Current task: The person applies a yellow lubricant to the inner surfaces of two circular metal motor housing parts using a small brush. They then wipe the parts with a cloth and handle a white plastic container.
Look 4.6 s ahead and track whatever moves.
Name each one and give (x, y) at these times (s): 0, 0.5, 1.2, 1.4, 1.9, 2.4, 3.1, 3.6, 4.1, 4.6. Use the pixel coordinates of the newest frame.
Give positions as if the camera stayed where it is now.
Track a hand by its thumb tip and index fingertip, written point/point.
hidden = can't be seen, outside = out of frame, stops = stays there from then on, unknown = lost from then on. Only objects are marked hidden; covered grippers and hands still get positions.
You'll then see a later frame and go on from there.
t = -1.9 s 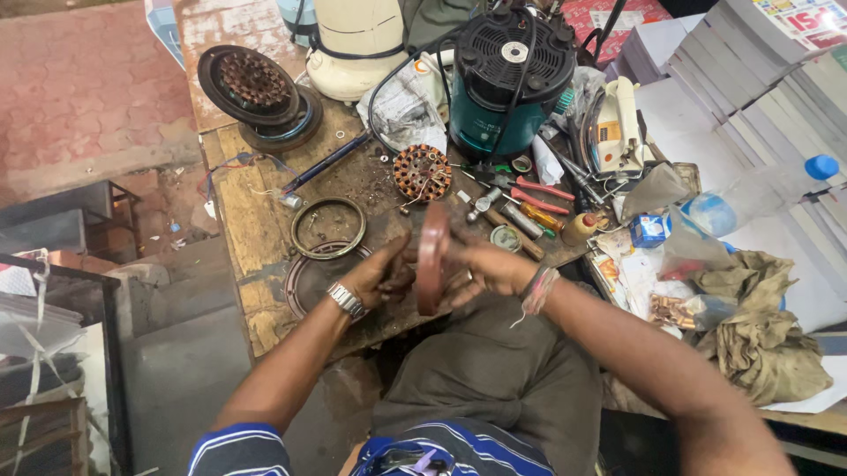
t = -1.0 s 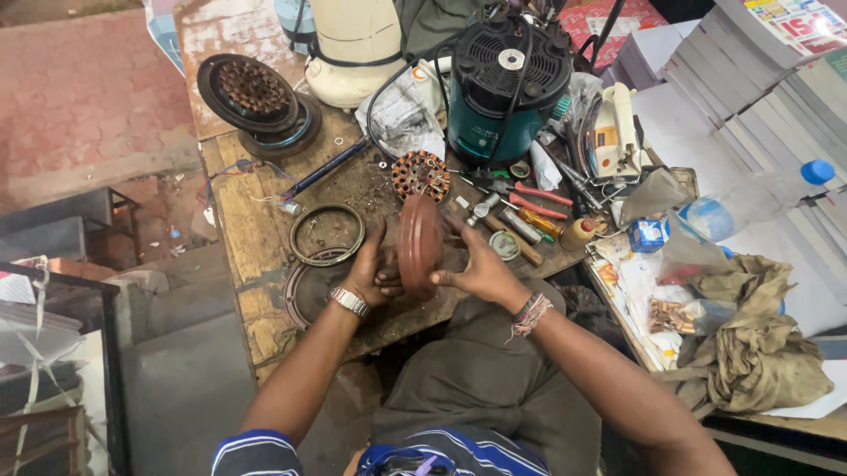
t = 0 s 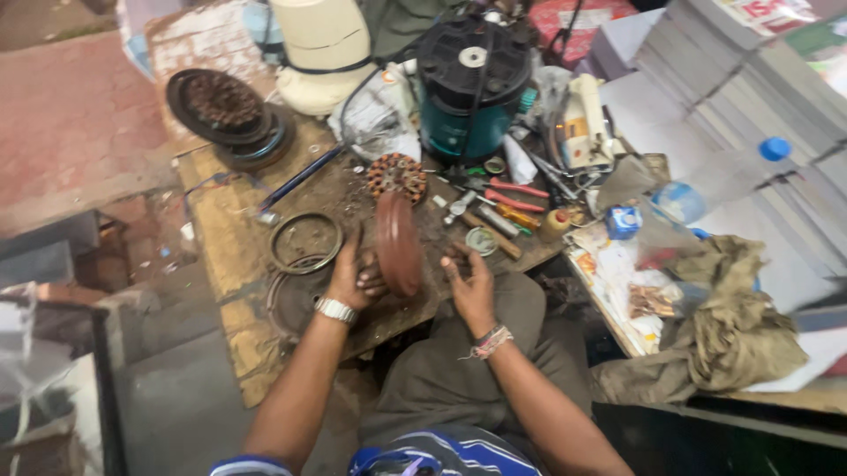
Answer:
left hand: (353, 218)/(368, 263) (352, 222)/(387, 249) (353, 225)/(387, 253) (354, 224)/(386, 254) (353, 229)/(381, 259) (351, 228)/(386, 257) (354, 230)/(393, 254) (358, 229)/(391, 253) (359, 230)/(390, 250) (366, 227)/(399, 251)
right hand: (441, 259)/(452, 244) (434, 262)/(443, 249) (430, 266)/(437, 251) (431, 264)/(436, 251) (418, 263)/(424, 230) (418, 280)/(421, 238) (420, 279)/(421, 236) (418, 278)/(423, 235) (418, 272)/(423, 228) (432, 265)/(430, 225)

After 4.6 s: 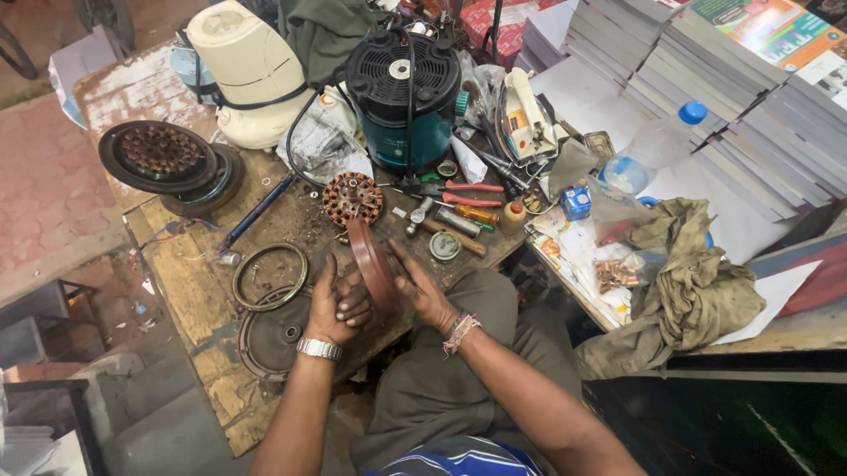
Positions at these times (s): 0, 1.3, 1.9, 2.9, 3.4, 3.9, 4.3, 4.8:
reddish-brown round motor housing cover: (372, 264) (379, 251) (379, 252) (379, 274) (390, 282) (370, 268) stops
small jar of yellow grease: (445, 247) (445, 247) (445, 247) (445, 247) (445, 247) (445, 247) (436, 258) (417, 264)
left hand: (328, 255)/(365, 274) (337, 248)/(380, 262) (336, 250)/(382, 261) (371, 274)/(379, 279) (397, 338)/(386, 299) (399, 314)/(379, 285) (418, 308)/(393, 270) (414, 288)/(403, 253)
right hand: (398, 283)/(393, 242) (389, 296)/(397, 244) (382, 301)/(393, 243) (405, 265)/(411, 244) (411, 296)/(414, 273) (436, 275)/(446, 225) (427, 270)/(447, 229) (451, 258)/(456, 231)

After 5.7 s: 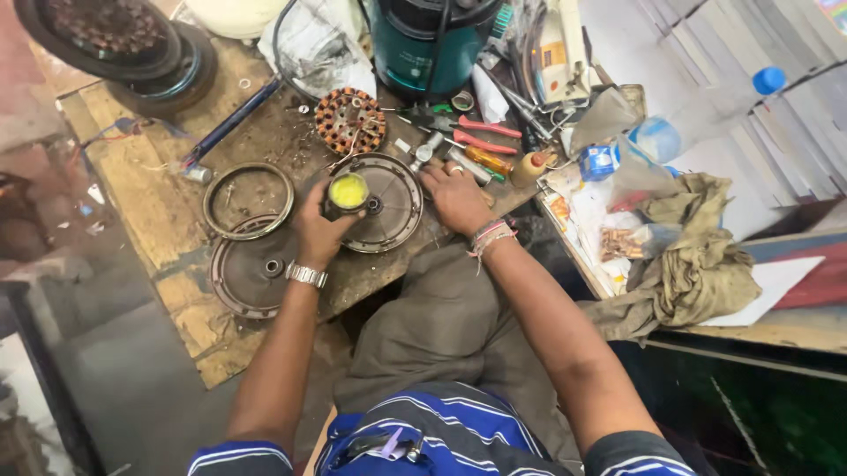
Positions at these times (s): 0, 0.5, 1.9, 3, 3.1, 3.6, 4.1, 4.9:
small jar of yellow grease: (345, 196) (343, 202) (343, 193) (330, 190) stops
left hand: (362, 212)/(335, 178) (358, 219)/(328, 187) (355, 209)/(321, 176) (349, 205)/(326, 188) stops
right hand: (437, 195)/(420, 170) (438, 174)/(458, 154) (409, 206)/(396, 182) (393, 224)/(371, 201) (395, 224)/(375, 197) (394, 235)/(368, 217) (395, 216)/(384, 205) (400, 235)/(369, 210)

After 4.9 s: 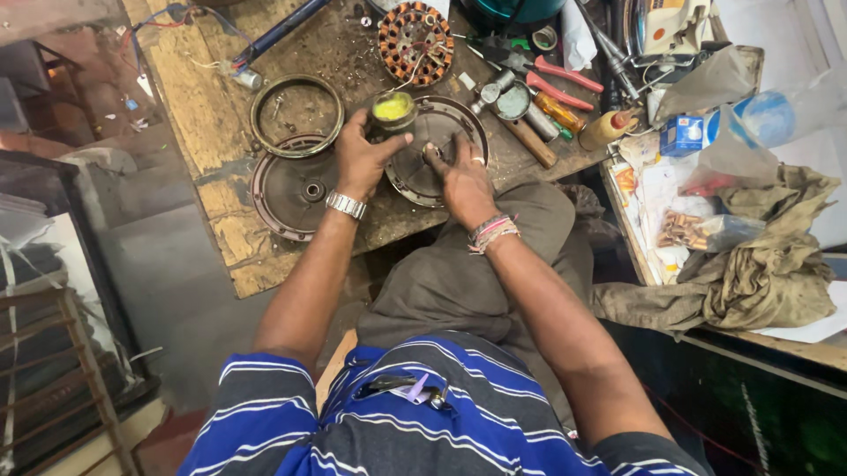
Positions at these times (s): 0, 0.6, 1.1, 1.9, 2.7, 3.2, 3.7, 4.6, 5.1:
small jar of yellow grease: (390, 115) (389, 115) (388, 118) (411, 126) (432, 134) (396, 132) stops
left hand: (410, 137)/(392, 108) (408, 140)/(390, 104) (407, 142)/(389, 110) (416, 152)/(398, 107) (422, 161)/(412, 113) (408, 153)/(384, 122) stops
right hand: (455, 183)/(428, 149) (454, 165)/(442, 148) (454, 177)/(435, 143) (483, 163)/(464, 131) (459, 167)/(444, 144) (454, 171)/(444, 146) (458, 168)/(446, 142) (461, 166)/(454, 154) (456, 170)/(453, 143)

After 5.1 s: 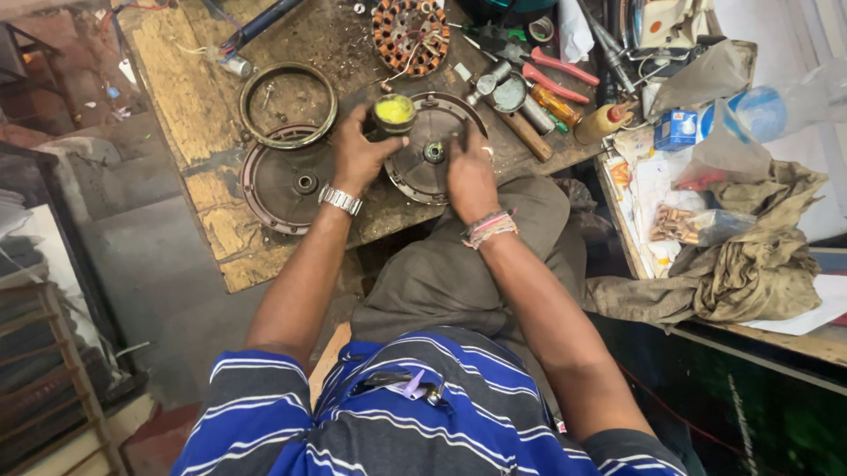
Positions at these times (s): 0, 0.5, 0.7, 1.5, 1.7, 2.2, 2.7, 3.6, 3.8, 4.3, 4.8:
small jar of yellow grease: (392, 116) (393, 117) (392, 121) (392, 117) (393, 114) (392, 118) (392, 120) (397, 118) (410, 124) (434, 135) (396, 125)
left hand: (407, 139)/(381, 103) (407, 141)/(382, 109) (405, 142)/(383, 111) (406, 143)/(384, 110) (406, 141)/(384, 108) (406, 142)/(383, 109) (407, 142)/(387, 110) (407, 141)/(382, 102) (408, 147)/(392, 100) (419, 160)/(419, 112) (407, 147)/(380, 112)
right hand: (456, 160)/(453, 132) (453, 178)/(425, 151) (451, 168)/(447, 155) (458, 171)/(445, 139) (455, 178)/(430, 147) (464, 158)/(457, 144) (458, 158)/(456, 133) (480, 155)/(462, 128) (474, 163)/(450, 130) (459, 170)/(435, 145) (464, 167)/(449, 140)

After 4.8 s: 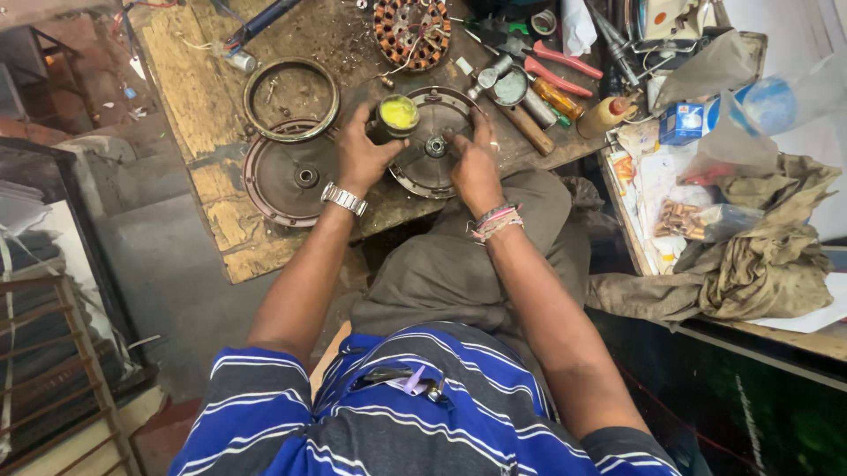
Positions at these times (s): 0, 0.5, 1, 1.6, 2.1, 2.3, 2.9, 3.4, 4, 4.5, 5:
right hand: (463, 161)/(447, 134) (453, 156)/(438, 130) (455, 171)/(425, 144) (457, 151)/(448, 135) (464, 156)/(447, 127) (455, 164)/(440, 142) (444, 168)/(432, 149) (455, 163)/(440, 136) (459, 149)/(450, 130) (451, 155)/(445, 145) (470, 162)/(448, 130)

